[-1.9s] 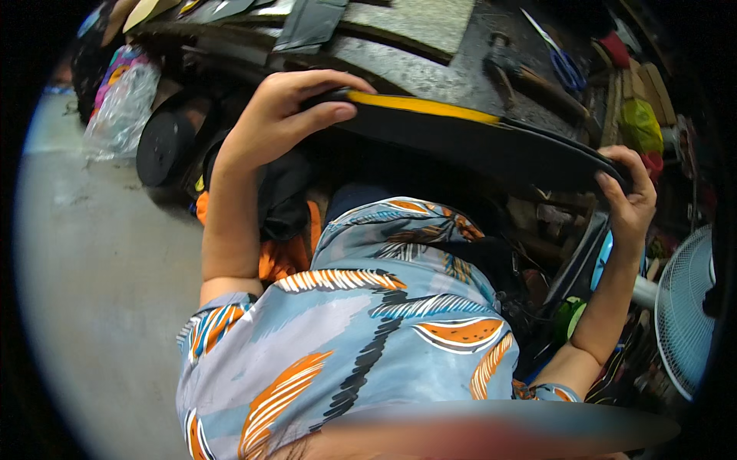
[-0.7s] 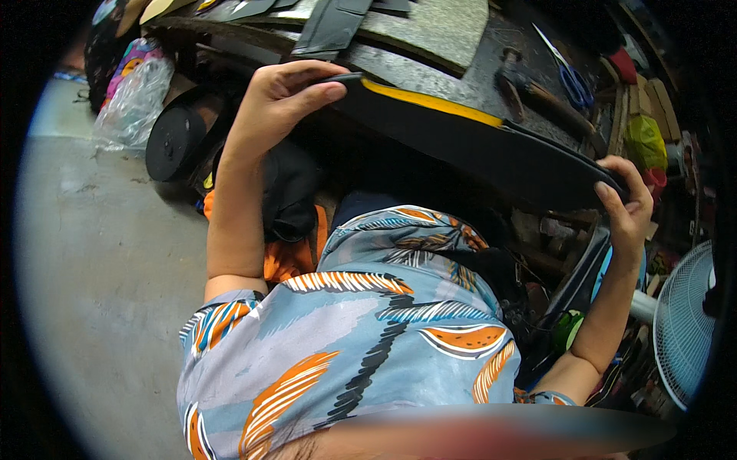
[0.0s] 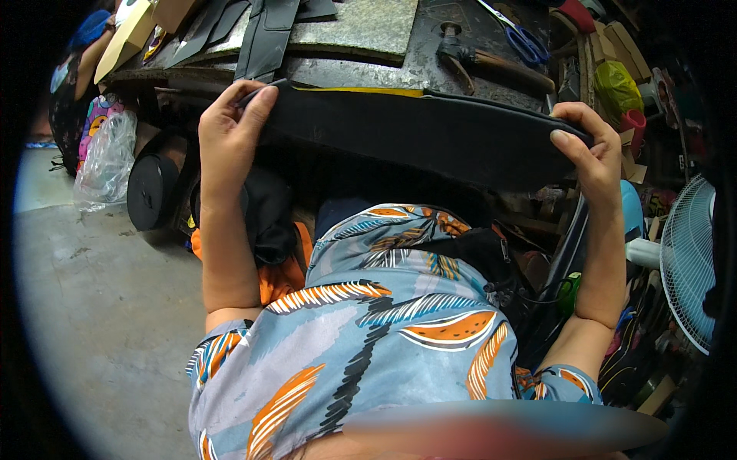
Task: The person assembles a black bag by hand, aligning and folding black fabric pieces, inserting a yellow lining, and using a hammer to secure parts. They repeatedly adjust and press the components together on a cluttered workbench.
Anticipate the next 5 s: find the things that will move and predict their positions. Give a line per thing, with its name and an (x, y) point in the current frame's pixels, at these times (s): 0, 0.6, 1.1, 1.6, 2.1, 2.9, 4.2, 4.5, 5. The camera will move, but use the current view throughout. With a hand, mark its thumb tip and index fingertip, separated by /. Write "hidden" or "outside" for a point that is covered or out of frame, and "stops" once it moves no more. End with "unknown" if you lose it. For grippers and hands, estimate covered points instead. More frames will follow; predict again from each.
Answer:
assembled black leather piece with yellow lining: (420, 132) (431, 142) (430, 141) (483, 39) (441, 23) outside outside outside outside
left hand: (272, 89)/(271, 82) (394, 118)/(388, 99) (400, 108)/(385, 92) (419, 115)/(401, 116) (408, 32)/(406, 17) (395, 35)/(386, 7) (403, 40)/(394, 23) stops
right hand: (556, 134)/(551, 118) (553, 132)/(547, 114) (545, 134)/(542, 116) (588, 87)/(583, 85) (535, 116)/(532, 86) outside outside outside outside

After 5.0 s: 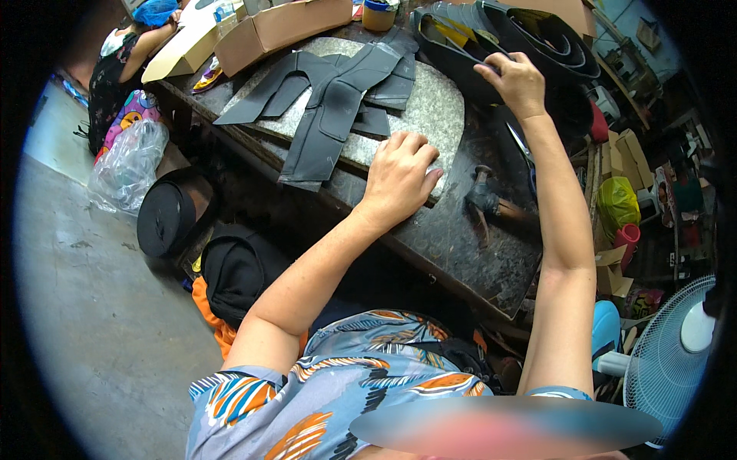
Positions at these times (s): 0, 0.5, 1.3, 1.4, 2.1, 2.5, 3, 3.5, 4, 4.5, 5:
assembled black leather piece with yellow lining: (455, 55) (473, 69) stops
long stitched black leather panel: (335, 109) (335, 109) (335, 109) (335, 109) (378, 96) (404, 154) (402, 149) (392, 149) (392, 149) (423, 158) (404, 169)
V-shaped black leather piece with yellow backing: (290, 64) (290, 64) (290, 64) (290, 64) (290, 64) (290, 64) (290, 64) (315, 66) (467, 107) (510, 95) (468, 75)
left hand: (439, 172)/(435, 156) (438, 172)/(434, 156) (433, 169)/(434, 154) (432, 170)/(435, 155) (383, 130)/(367, 76) (402, 196)/(410, 131) (411, 182)/(410, 117) (326, 101)/(333, 88) (450, 160)/(473, 154) (418, 179)/(421, 131) (418, 191)/(399, 139)
right hand: (476, 67)/(490, 62) (521, 66)/(512, 69) (430, 124)/(432, 94) (437, 121)/(436, 95) (486, 104)/(480, 86) (490, 101)/(489, 88) (486, 102)/(481, 88) (483, 103)/(474, 90) (504, 109)/(448, 110) (482, 104)/(475, 87) (450, 123)/(445, 119)

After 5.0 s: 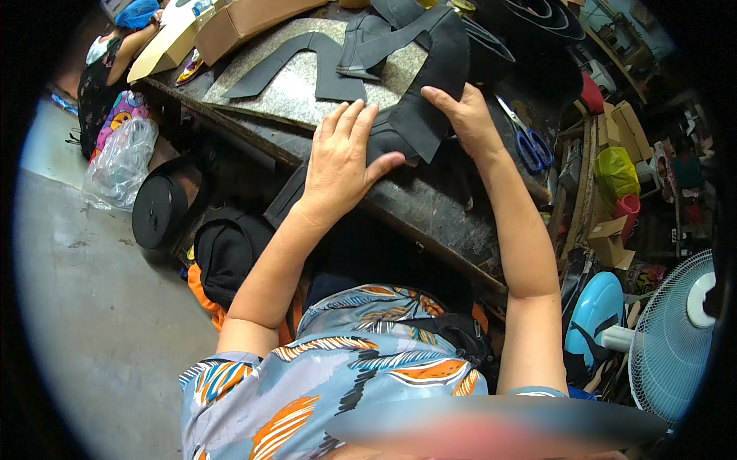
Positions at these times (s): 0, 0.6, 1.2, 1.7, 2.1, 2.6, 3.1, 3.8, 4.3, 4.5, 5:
long stitched black leather panel: (383, 136) (328, 161) (329, 160) (328, 160) (329, 159) (328, 159) (369, 132) stops
V-shaped black leather piece with yellow backing: (443, 40) (445, 41) (441, 53) (440, 48) (439, 59) (446, 47) (449, 53) (447, 51) (454, 46) stops
left hand: (397, 156)/(374, 105) (418, 88)/(410, 98) (414, 92)/(411, 103) (414, 93)/(412, 103) (417, 100)/(413, 110) (422, 103)/(414, 106) (365, 69)/(352, 55) (335, 58)/(352, 47) (354, 58)/(357, 62) (360, 58)/(364, 64) (340, 43)/(352, 66)
right hand: (426, 86)/(422, 84) (438, 74)/(430, 72) (456, 67)/(434, 75) (456, 67)/(438, 78) (470, 64)/(439, 85) (454, 67)/(438, 76) (464, 67)/(456, 62) (469, 70)/(459, 67) (477, 70)/(466, 64) stops

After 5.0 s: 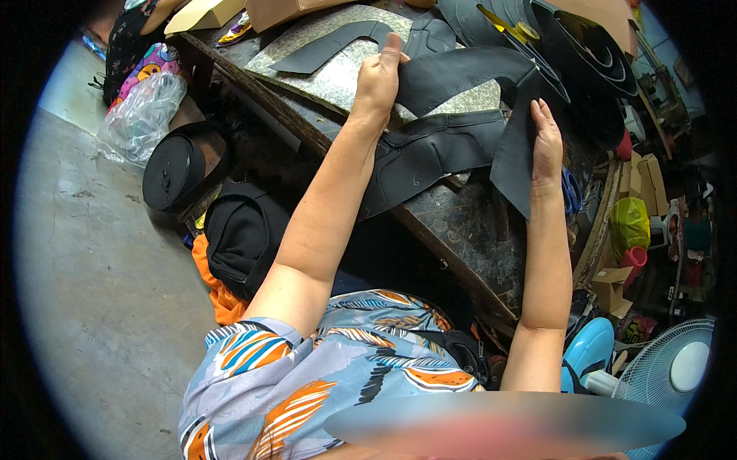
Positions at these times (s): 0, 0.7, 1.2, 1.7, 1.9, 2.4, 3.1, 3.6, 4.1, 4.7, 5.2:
long stitched black leather panel: (426, 151) (426, 151) (426, 151) (420, 207) (402, 212) (391, 214) (390, 232) (391, 231) (396, 226) (399, 216) (395, 215)
V-shaped black leather piece with yellow backing: (521, 71) (518, 72) (538, 78) (526, 93) (518, 91) (518, 102) (501, 119) (504, 118) (509, 112) (523, 105) (505, 109)
left hand: (408, 42)/(414, 68) (408, 46)/(414, 70) (430, 49)/(418, 51) (465, 150)/(470, 107) (442, 146)/(443, 113) (415, 159)/(409, 134) (427, 180)/(431, 158) (430, 181)/(433, 159) (445, 166)/(438, 156) (425, 161)/(423, 141) (426, 163)/(429, 148)
right hand: (533, 102)/(525, 94) (534, 101)/(523, 93) (547, 101)/(539, 95) (525, 109)/(522, 85) (508, 107)/(503, 93) (514, 115)/(521, 75) (485, 133)/(486, 99) (485, 137)/(485, 105) (498, 128)/(495, 100) (496, 132)/(490, 120) (469, 140)/(468, 132)

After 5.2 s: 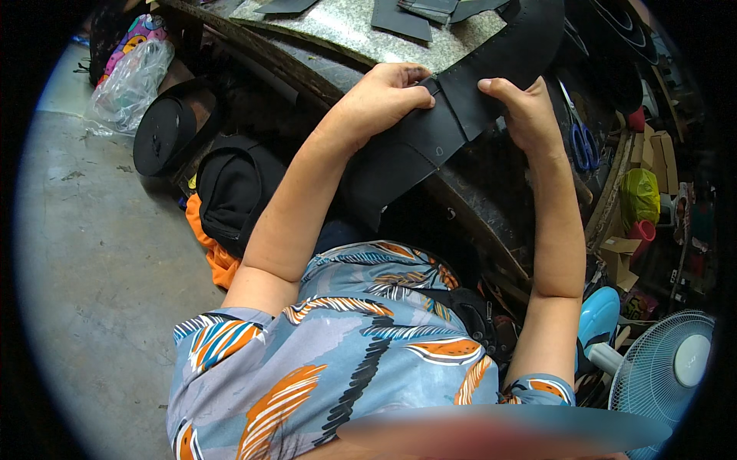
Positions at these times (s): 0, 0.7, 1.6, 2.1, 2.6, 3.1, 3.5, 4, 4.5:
V-shaped black leather piece with yellow backing: (521, 48) (519, 49) (513, 47) (509, 47) (499, 51) (496, 50) (492, 48) (481, 48) (468, 37)
left hand: (432, 101)/(435, 87) (432, 100)/(435, 84) (431, 103)/(437, 91) (443, 79)/(443, 88) (447, 80)/(446, 85) (450, 77)/(449, 87) (454, 86)/(447, 82) (446, 80)/(441, 74) (451, 86)/(437, 59)
right hand: (481, 79)/(479, 71) (480, 79)/(480, 78) (474, 78)/(475, 81) (473, 77)/(472, 77) (465, 82)/(470, 78) (465, 81)/(468, 72) (466, 83)/(475, 73) (460, 95)/(469, 60) (472, 73)/(491, 34)

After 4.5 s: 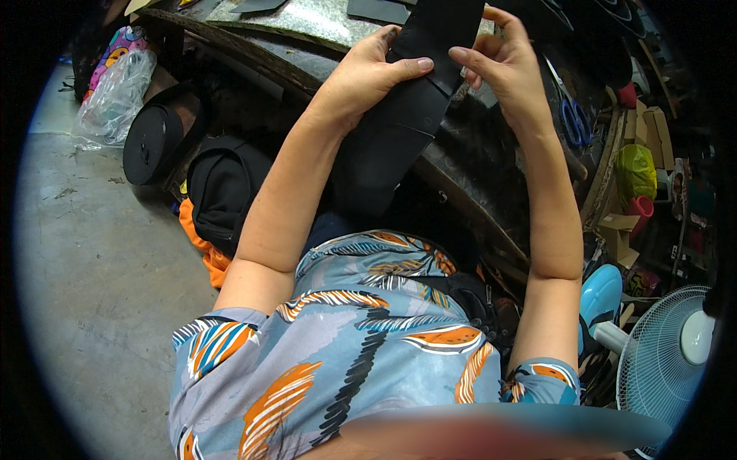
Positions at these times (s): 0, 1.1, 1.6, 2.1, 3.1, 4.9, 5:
long stitched black leather panel: (387, 136) (396, 130) (399, 132) (396, 128) (411, 170) (419, 24) (418, 25)
V-shaped black leather piece with yellow backing: (447, 17) (424, 8) outside outside (669, 155) (509, 139) (507, 140)
left hand: (432, 67)/(417, 43) (424, 49)/(413, 34) (424, 47)/(417, 33) (397, 35)/(410, 42) (352, 189)/(366, 162) (435, 70)/(439, 37) (436, 72)/(440, 38)
right hand: (453, 53)/(470, 14) (460, 42)/(446, 67) (437, 65)/(438, 73) (430, 75)/(426, 72) unknown

